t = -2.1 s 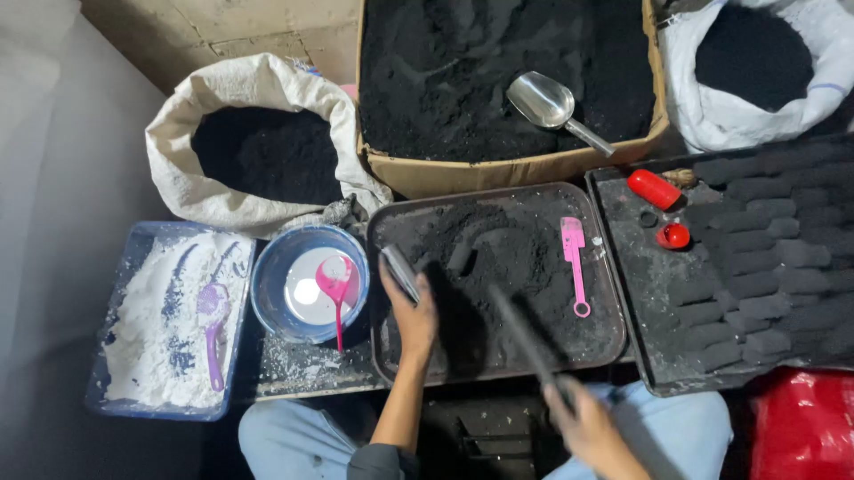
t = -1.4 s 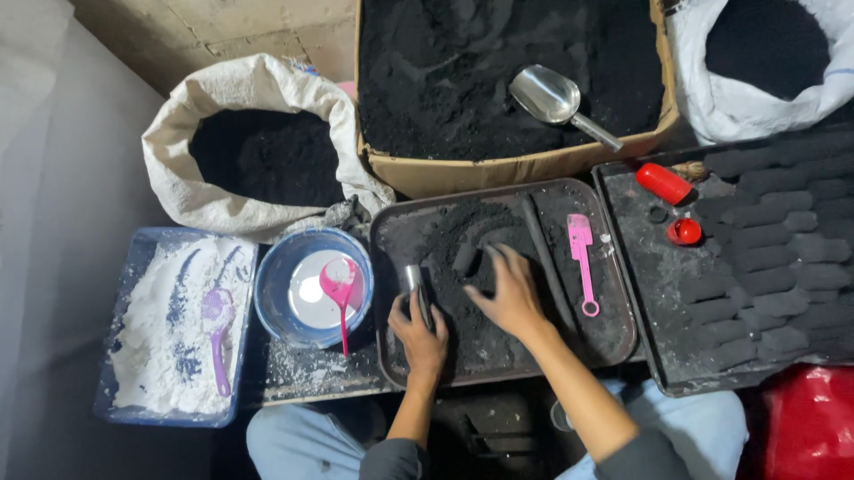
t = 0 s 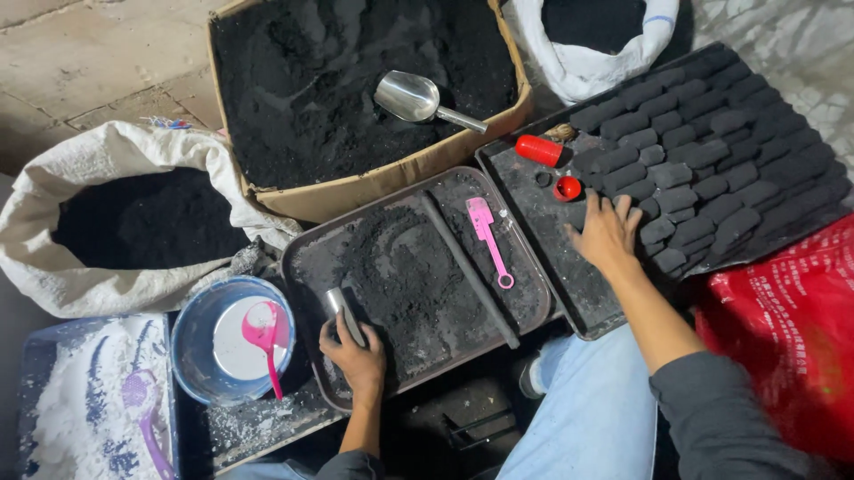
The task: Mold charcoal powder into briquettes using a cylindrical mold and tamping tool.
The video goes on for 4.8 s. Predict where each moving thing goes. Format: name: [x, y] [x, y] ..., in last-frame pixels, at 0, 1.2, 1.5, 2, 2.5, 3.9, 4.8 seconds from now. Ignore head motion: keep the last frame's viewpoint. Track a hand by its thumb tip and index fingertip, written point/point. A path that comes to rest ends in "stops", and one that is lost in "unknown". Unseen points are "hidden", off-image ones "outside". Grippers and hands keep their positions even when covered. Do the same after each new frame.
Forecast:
long dark tamping rod: [470, 269] [470, 269] [470, 269] [470, 269] [470, 269] [461, 260] [492, 251]
red round cap: [567, 188] [540, 192] [553, 184] [550, 152] [552, 158] stops
pink flat spatula: [490, 241] [490, 241] [490, 241] [490, 241] [490, 241] [484, 236] [491, 222]
right hand: [571, 230]/[592, 194] [531, 205]/[555, 181] [545, 195]/[563, 184] [549, 161]/[563, 145] [548, 162]/[556, 149] [459, 264]/[473, 252] [427, 238]/[444, 214]

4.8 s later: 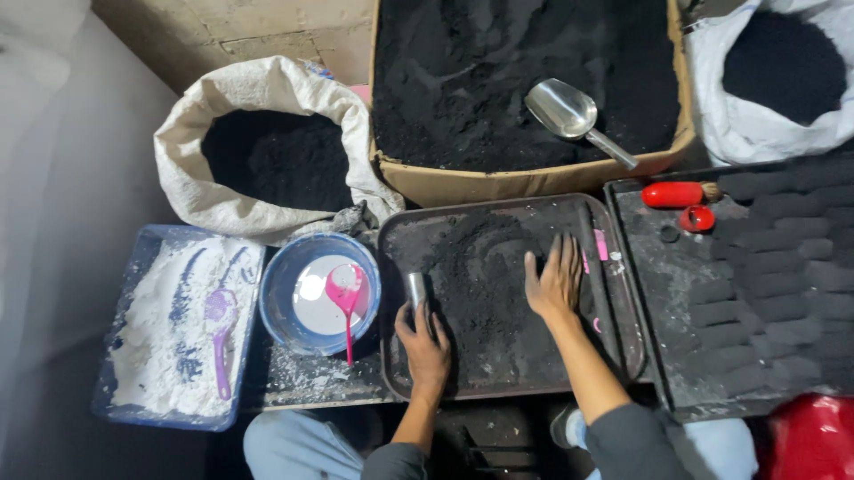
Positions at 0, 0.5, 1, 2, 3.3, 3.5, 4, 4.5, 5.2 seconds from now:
metal cylindrical mold: [418, 297] [418, 296] [418, 297] [403, 301] [406, 301] [413, 296] [412, 300] [397, 320] [436, 308]
left hand: [433, 317]/[422, 301] [431, 318]/[422, 300] [431, 317]/[418, 299] [418, 323]/[409, 310] [425, 320]/[406, 307] [429, 314]/[404, 296] [425, 318]/[395, 290] [425, 326]/[392, 308] [449, 291]/[446, 298]
right hand: [531, 256]/[557, 237] [445, 293]/[443, 264] [463, 319]/[459, 297] [474, 249]/[480, 227] [486, 268]/[501, 272] [475, 284]/[485, 256] [448, 295]/[464, 253] [481, 268]/[479, 244] [472, 261]/[491, 273]

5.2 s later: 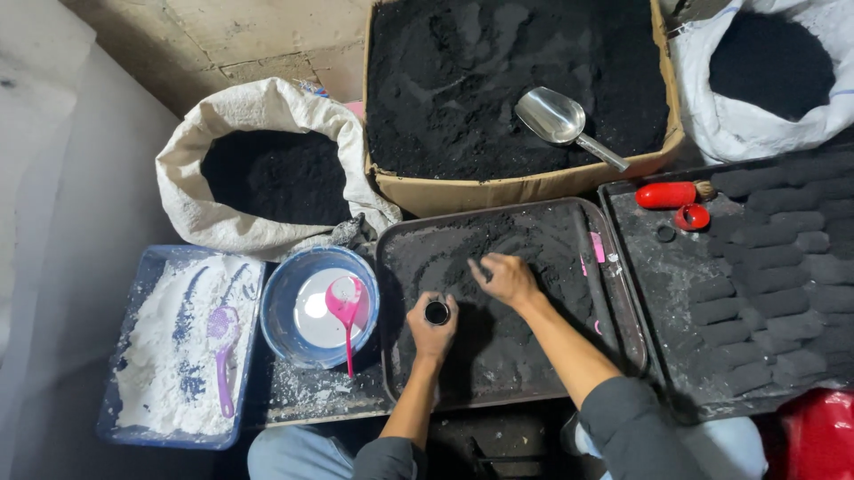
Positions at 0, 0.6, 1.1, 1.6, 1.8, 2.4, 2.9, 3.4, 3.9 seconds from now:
metal cylindrical mold: [436, 313] [441, 294] [438, 347] [430, 374] [417, 375] [414, 402] [404, 395] [433, 360] [464, 323]
left hand: [448, 296]/[446, 303] [464, 291]/[431, 278] [438, 350]/[451, 319] [451, 390]/[442, 344] [443, 381]/[427, 358] [436, 390]/[428, 382] [423, 379]/[412, 370] [451, 347]/[437, 345] [482, 307]/[474, 313]
right hand: [470, 266]/[490, 277] [520, 259]/[520, 267] [498, 258]/[511, 265] [440, 311]/[433, 278] [456, 277]/[460, 247] [446, 276]/[452, 244] [425, 306]/[426, 271] [483, 276]/[513, 226] [478, 285]/[486, 270]

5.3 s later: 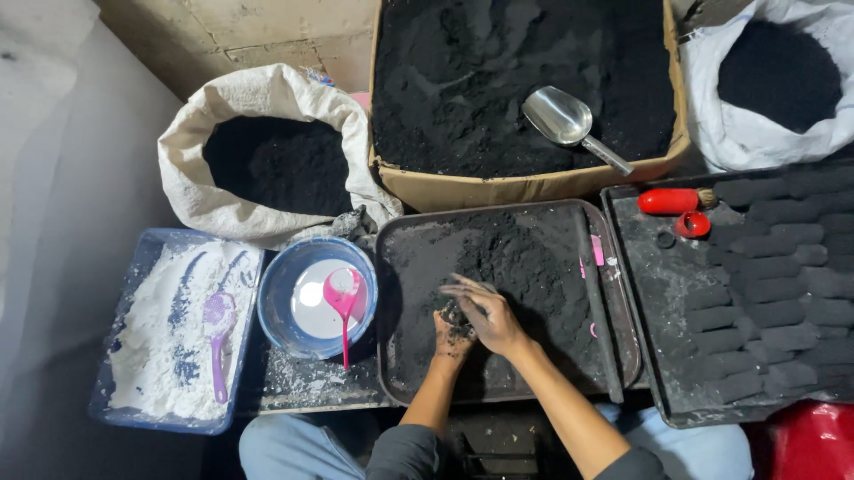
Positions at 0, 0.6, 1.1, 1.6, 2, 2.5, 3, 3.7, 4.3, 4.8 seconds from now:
right hand: [459, 294]/[444, 294] [468, 286]/[479, 250] [518, 257]/[505, 285] [441, 286]/[437, 308] [491, 278]/[502, 252] [503, 330]/[494, 311] [498, 257]/[483, 301] [495, 281]/[507, 257] [460, 290]/[478, 287] [470, 272]/[466, 313]

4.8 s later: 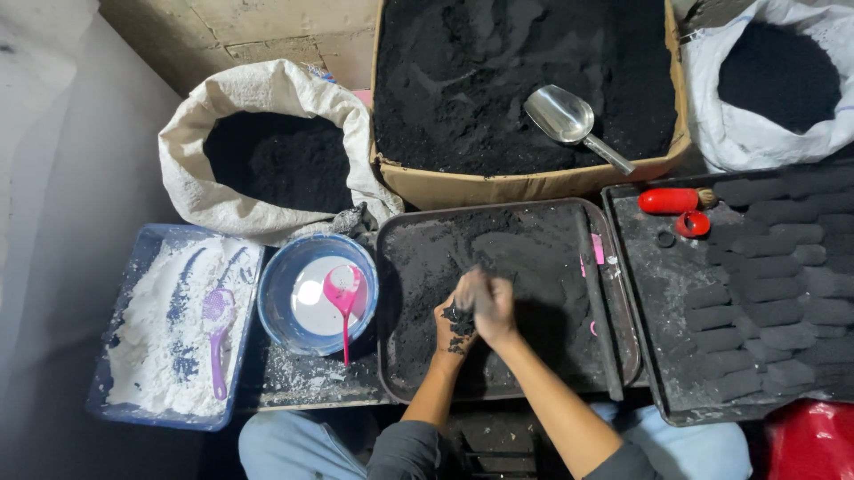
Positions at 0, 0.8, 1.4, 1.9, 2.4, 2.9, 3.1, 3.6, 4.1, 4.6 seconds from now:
long dark tamping rod: [598, 301] [598, 301] [597, 293] [578, 262] [531, 270] [469, 287] [470, 291] [462, 272] [502, 279] [485, 304]
right hand: [473, 270]/[469, 311] [460, 295]/[460, 279] [586, 288]/[601, 279] [578, 251]/[557, 263] [540, 273]/[506, 290] [444, 277]/[464, 303] [442, 277]/[464, 313] [441, 245]/[455, 291] [492, 227]/[498, 294] [459, 285]/[470, 308]

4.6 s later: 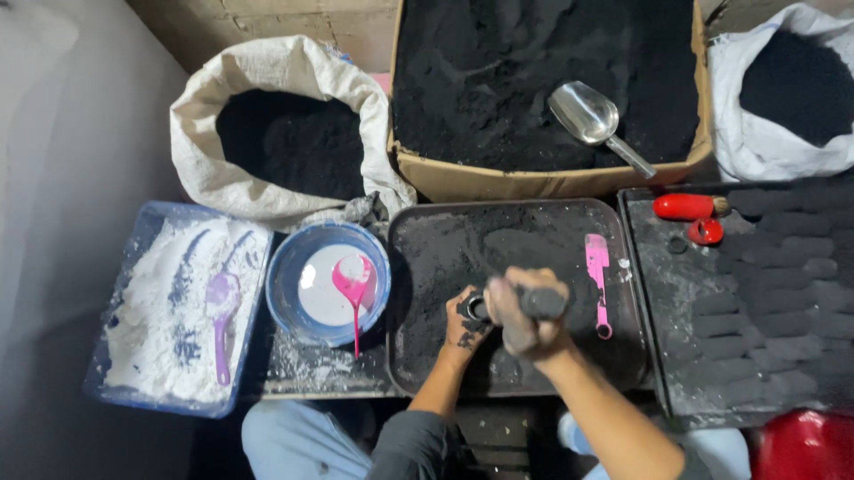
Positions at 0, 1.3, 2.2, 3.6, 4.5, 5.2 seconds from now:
long dark tamping rod: [519, 304] [499, 325] [556, 301] [513, 289] [506, 294] [496, 301]
right hand: [488, 283]/[497, 306] [468, 294]/[489, 336] [532, 260]/[534, 318] [480, 266]/[492, 310] [477, 267]/[487, 306] [467, 273]/[476, 316]

